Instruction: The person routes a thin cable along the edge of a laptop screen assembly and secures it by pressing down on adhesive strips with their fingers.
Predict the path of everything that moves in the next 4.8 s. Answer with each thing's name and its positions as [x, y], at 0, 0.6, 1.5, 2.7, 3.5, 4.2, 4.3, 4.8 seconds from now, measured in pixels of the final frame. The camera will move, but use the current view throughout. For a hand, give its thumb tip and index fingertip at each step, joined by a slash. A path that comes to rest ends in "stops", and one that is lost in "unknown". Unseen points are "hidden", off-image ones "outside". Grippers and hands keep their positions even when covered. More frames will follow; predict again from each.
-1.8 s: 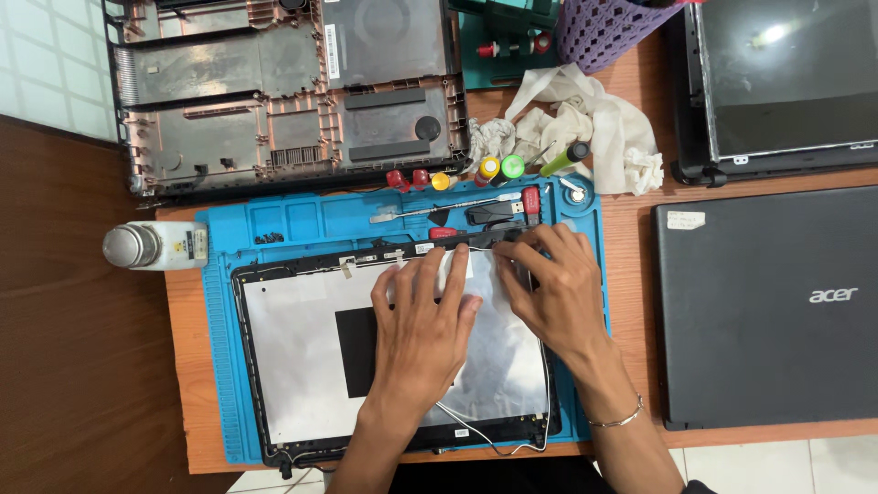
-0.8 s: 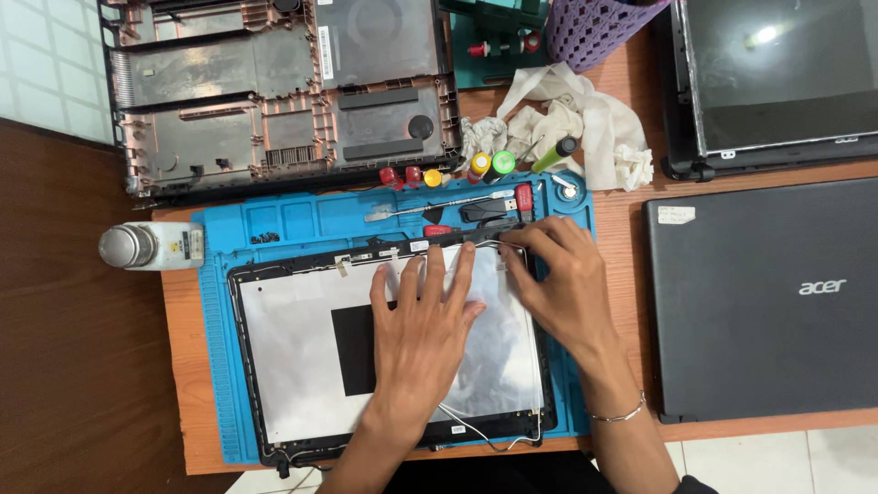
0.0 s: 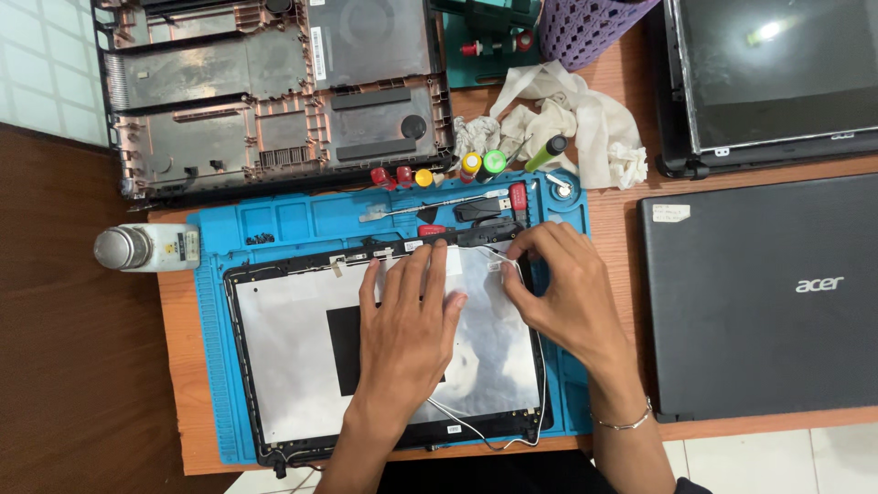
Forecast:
thin white cable: [543, 377] [538, 381] [532, 380] [533, 378] [532, 380] [524, 378] stops
left hand: [464, 297]/[439, 245] [462, 300]/[445, 246] [470, 299]/[466, 250] [469, 300]/[453, 239] [466, 300]/[453, 245] stops
right hand: [507, 265]/[516, 256] [501, 254]/[497, 234] [501, 250]/[500, 231] [502, 244]/[500, 232] [495, 253]/[498, 234] [498, 242]/[494, 232] stops

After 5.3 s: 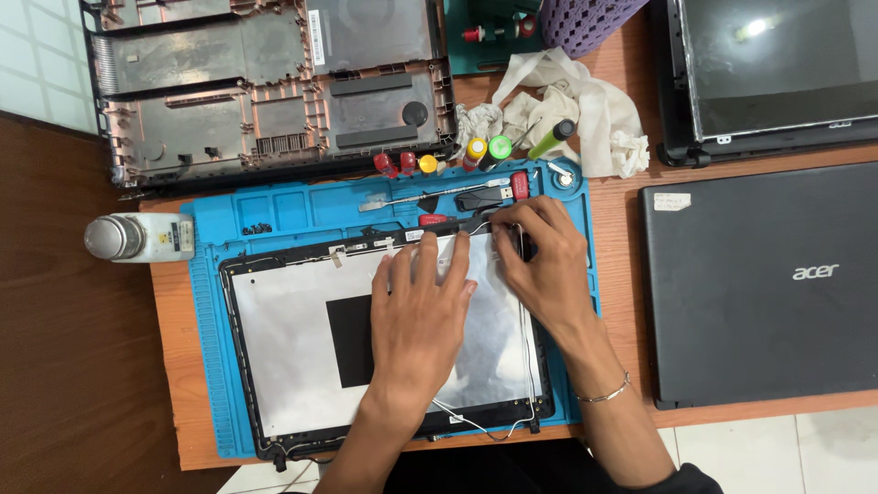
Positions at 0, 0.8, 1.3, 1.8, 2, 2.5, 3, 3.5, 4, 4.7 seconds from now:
thin white cable: [528, 368] [530, 367] [529, 364] [538, 356] [536, 353] [550, 350] [568, 354] stops
left hand: [475, 288]/[461, 234] [474, 291]/[463, 236] [483, 286]/[473, 229] [482, 276]/[478, 222] stops
right hand: [499, 229]/[497, 219] [498, 228]/[495, 218] [499, 222]/[496, 214] [522, 236]/[526, 221] [514, 247]/[535, 235] [531, 239]/[536, 228] [522, 230]/[531, 214] [519, 218]/[526, 213] [516, 218]/[528, 214] [521, 222]/[519, 210]

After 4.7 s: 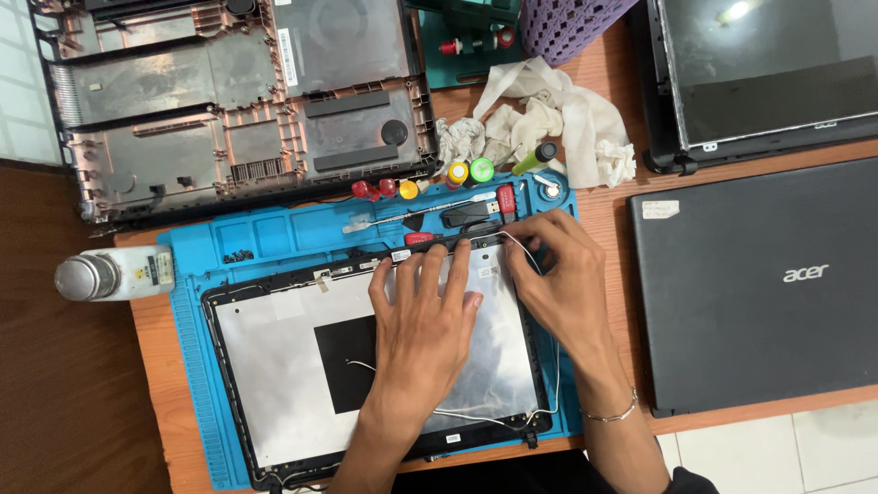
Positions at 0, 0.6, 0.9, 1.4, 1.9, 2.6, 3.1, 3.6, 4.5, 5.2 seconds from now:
thin white cable: [558, 376] [562, 370] [566, 366] [557, 361] [557, 355] [559, 365] stops
left hand: [480, 299]/[463, 244] [481, 298]/[465, 243] [480, 295]/[465, 242] [481, 296]/[465, 240] [481, 294]/[466, 238] [482, 293]/[473, 236] [483, 290]/[474, 232] [493, 291]/[489, 231] [500, 289]/[499, 224] [495, 287]/[496, 222]
right hand: [510, 242]/[508, 229] [508, 264]/[519, 263] [510, 269]/[521, 269] [514, 252]/[513, 227] [534, 232]/[536, 221] [522, 248]/[525, 235] [521, 243]/[523, 234] [520, 242]/[520, 234] stops

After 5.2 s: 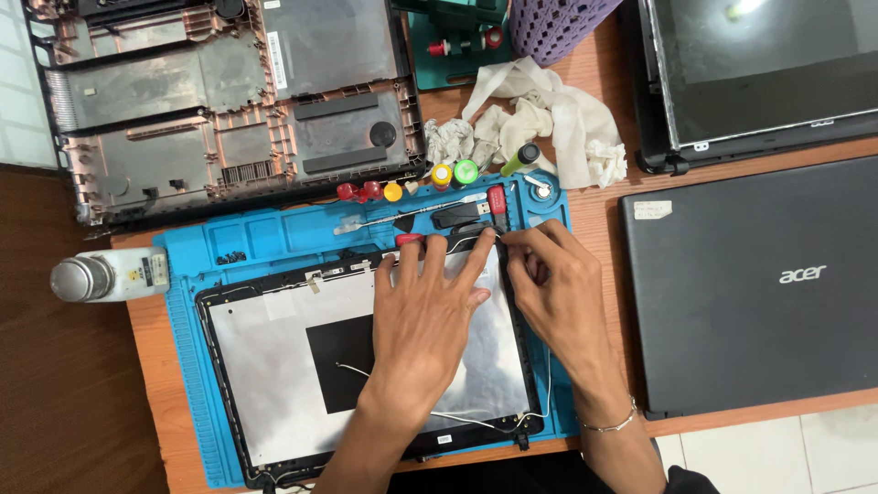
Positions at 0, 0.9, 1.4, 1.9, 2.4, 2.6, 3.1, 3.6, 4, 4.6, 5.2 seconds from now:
left hand: [487, 292]/[488, 227] [494, 300]/[492, 230] [499, 299]/[492, 229] [493, 299]/[469, 238] [486, 301]/[465, 243] [489, 297]/[470, 245] [467, 293]/[451, 245] [490, 295]/[480, 238] [506, 290]/[495, 227] [493, 268]/[504, 228] [485, 273]/[500, 232]
right hand: [515, 253]/[507, 240] [508, 256]/[510, 236] [507, 256]/[501, 236] [505, 265]/[495, 239] [500, 273]/[488, 242] [501, 273]/[485, 245] [500, 276]/[486, 246] [498, 281]/[488, 243] [511, 274]/[501, 246] [518, 267]/[525, 256] [506, 275]/[510, 256]

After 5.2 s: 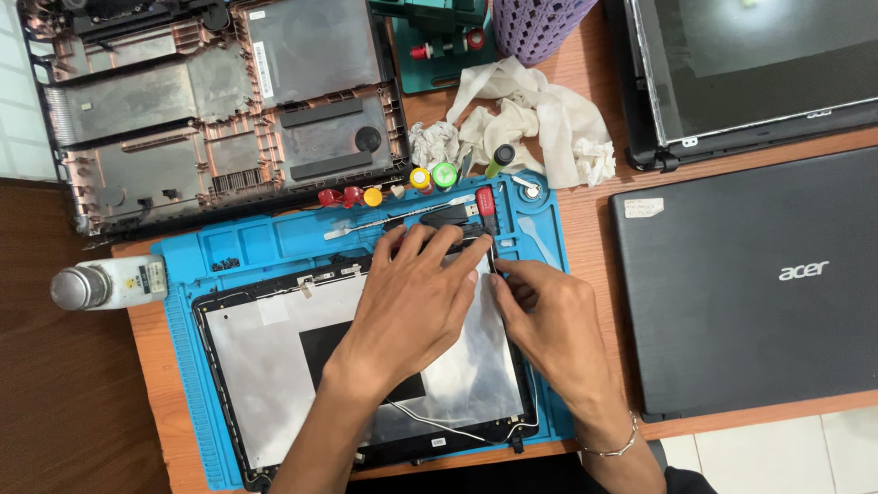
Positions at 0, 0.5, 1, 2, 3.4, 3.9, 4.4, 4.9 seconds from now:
left hand: [468, 281]/[484, 239] [469, 276]/[484, 236] [471, 283]/[485, 238] [458, 283]/[474, 236] [449, 286]/[477, 238] [445, 284]/[475, 235] stops
right hand: [493, 281]/[497, 262] [490, 285]/[491, 262] [492, 285]/[495, 255] [494, 258]/[500, 257] [483, 266]/[490, 263] [494, 262]/[501, 261] [492, 266]/[500, 264] [487, 268]/[494, 255]

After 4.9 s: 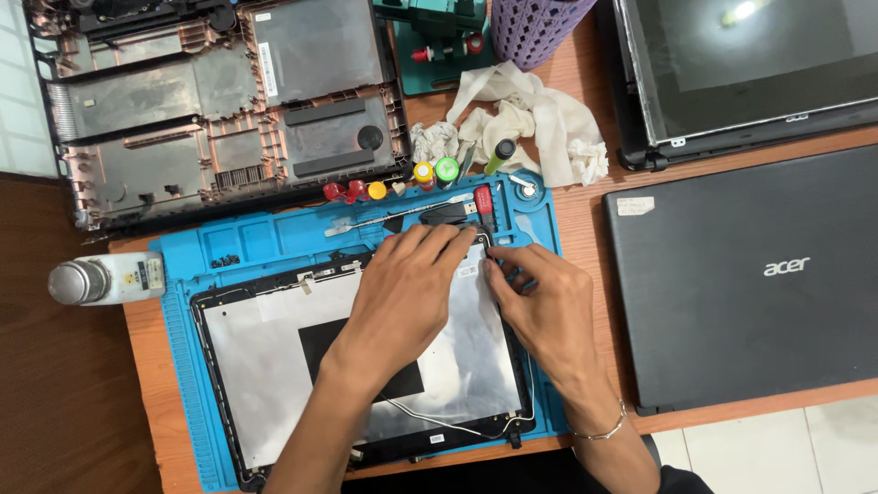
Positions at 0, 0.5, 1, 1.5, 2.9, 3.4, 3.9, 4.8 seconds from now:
thin white cable: [531, 375] [524, 376] [522, 375] [522, 376] [542, 391] [543, 390] [537, 400] [533, 403]
left hand: [444, 273]/[468, 231] [446, 279]/[473, 235] [448, 276]/[483, 234] [441, 281]/[472, 232] [454, 293]/[484, 255] [444, 302]/[489, 255] [442, 305]/[489, 261] [441, 318]/[494, 277]
right hand: [487, 264]/[493, 252] [489, 271]/[487, 248] [497, 275]/[496, 260] [485, 291]/[510, 293] [517, 302]/[532, 305] [520, 307]/[529, 306] [512, 319]/[519, 311] [505, 323]/[516, 313]

